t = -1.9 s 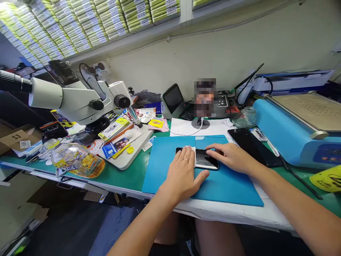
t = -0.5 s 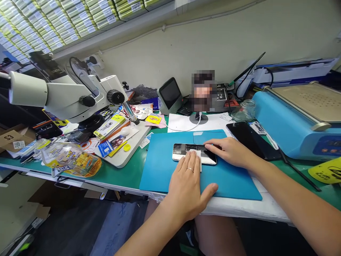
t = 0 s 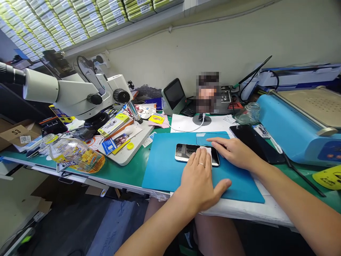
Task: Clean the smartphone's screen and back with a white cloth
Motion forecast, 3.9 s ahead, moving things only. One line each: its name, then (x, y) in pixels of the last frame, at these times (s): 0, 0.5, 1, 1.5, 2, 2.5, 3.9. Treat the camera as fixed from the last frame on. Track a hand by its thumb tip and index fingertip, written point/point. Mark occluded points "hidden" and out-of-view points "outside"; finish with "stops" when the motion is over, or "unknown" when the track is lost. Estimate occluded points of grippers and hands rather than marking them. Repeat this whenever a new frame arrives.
white cloth: (206, 155) (212, 151) (213, 151) (211, 163) (202, 158) (188, 158) (177, 154)
left hand: (231, 179)/(209, 151) (239, 175)/(216, 147) (244, 176)/(220, 149) (223, 175)/(209, 152) (210, 169)/(196, 144) (217, 182)/(200, 154) (199, 169)/(188, 148)

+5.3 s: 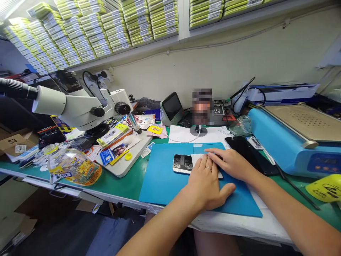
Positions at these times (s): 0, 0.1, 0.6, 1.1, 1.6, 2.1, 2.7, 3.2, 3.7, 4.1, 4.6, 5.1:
white cloth: (204, 161) (203, 163) (200, 162) (180, 164) (172, 172) (172, 167) (169, 169) (172, 159) (172, 162) (174, 170) (182, 168) (189, 165)
left hand: (236, 186)/(214, 158) (238, 186)/(215, 157) (230, 185)/(211, 159) (202, 183)/(192, 160) (192, 192)/(183, 166) (193, 184)/(183, 161) (189, 185)/(180, 162) (193, 173)/(182, 154) (192, 176)/(180, 157) (198, 187)/(186, 163) (205, 193)/(193, 165) (212, 189)/(199, 162)

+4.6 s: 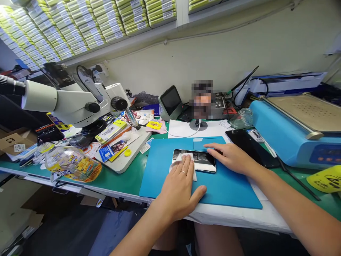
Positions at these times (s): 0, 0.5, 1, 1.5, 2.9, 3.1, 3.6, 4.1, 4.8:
white cloth: (183, 164) (190, 160) (194, 156) (201, 160) (181, 156) (178, 167) (174, 165) (173, 157) (187, 162)
left hand: (206, 187)/(194, 159) (214, 183)/(200, 157) (219, 178)/(205, 153) (230, 184)/(211, 156) (203, 171)/(191, 151) (202, 188)/(187, 161) (198, 184)/(184, 159) (195, 171)/(182, 152) (216, 183)/(198, 156)
right hand: (208, 149)/(201, 148) (208, 150)/(202, 149) (209, 150)/(201, 148) (210, 149)/(205, 151) (211, 148)/(208, 153) (213, 146)/(208, 150) (212, 147)/(209, 152) (211, 147)/(209, 152) (209, 151)/(207, 156)

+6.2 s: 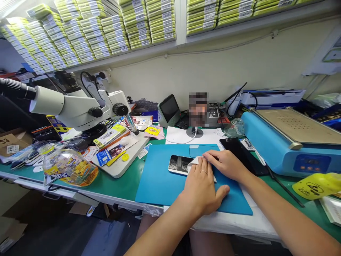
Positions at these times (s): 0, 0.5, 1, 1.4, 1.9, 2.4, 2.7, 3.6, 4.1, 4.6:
white cloth: (199, 166) (182, 161) (172, 160) (169, 171) (179, 165) (184, 161) (185, 171) (197, 168) (197, 166) (172, 162)
left hand: (230, 186)/(209, 159) (202, 179)/(191, 157) (190, 173)/(181, 155) (189, 188)/(178, 164) (204, 186)/(189, 161) (212, 180)/(196, 156) (214, 196)/(198, 166) (232, 194)/(210, 164) (230, 189)/(209, 161) (191, 179)/(183, 158)
right hand: (204, 154)/(204, 162) (205, 154)/(202, 160) (204, 154)/(203, 162) (204, 155)/(203, 161) (203, 154)/(203, 162) (203, 155)/(201, 161) (202, 156)/(202, 163) (204, 155)/(199, 157) stops

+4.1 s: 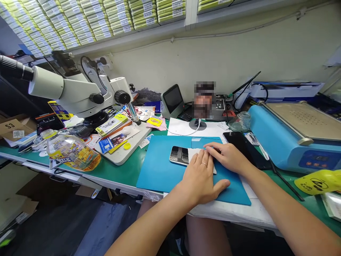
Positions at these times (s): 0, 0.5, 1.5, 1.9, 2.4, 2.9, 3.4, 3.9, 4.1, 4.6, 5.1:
white cloth: (200, 157) (175, 153) (156, 157) stops
clear glass screen protector: (206, 143) (206, 143) (209, 145) (214, 140) (222, 141) (204, 152) (196, 163) stops
left hand: (232, 181)/(212, 153) (192, 169)/(185, 149) (158, 154)/(163, 153) (182, 152)/(181, 136) (218, 168)/(213, 139) (185, 163)/(188, 143) (177, 164)/(184, 146) stops
right hand: (207, 147)/(203, 150) (207, 147)/(202, 150) (210, 150)/(207, 134) (208, 143)/(206, 125) (220, 149)/(221, 126) (215, 156)/(213, 135) (210, 174)/(205, 150) (207, 174)/(204, 153) stops

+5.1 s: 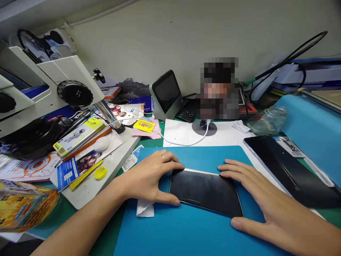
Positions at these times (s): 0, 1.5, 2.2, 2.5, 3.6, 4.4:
white cloth: (145, 207) (145, 207) (143, 205) (146, 194) (181, 191) (239, 200)
clear glass screen protector: (205, 192) (204, 190) (201, 185) stops
left hand: (182, 206)/(189, 168) (180, 203)/(188, 170) (147, 195)/(151, 191) (147, 196)/(150, 194) (174, 187)/(184, 185) (275, 238)/(254, 211)
right hand: (233, 215)/(218, 173) (231, 214)/(218, 172) (234, 189)/(219, 161) (234, 185)/(220, 162) (238, 190)/(221, 167) (239, 185)/(223, 164)

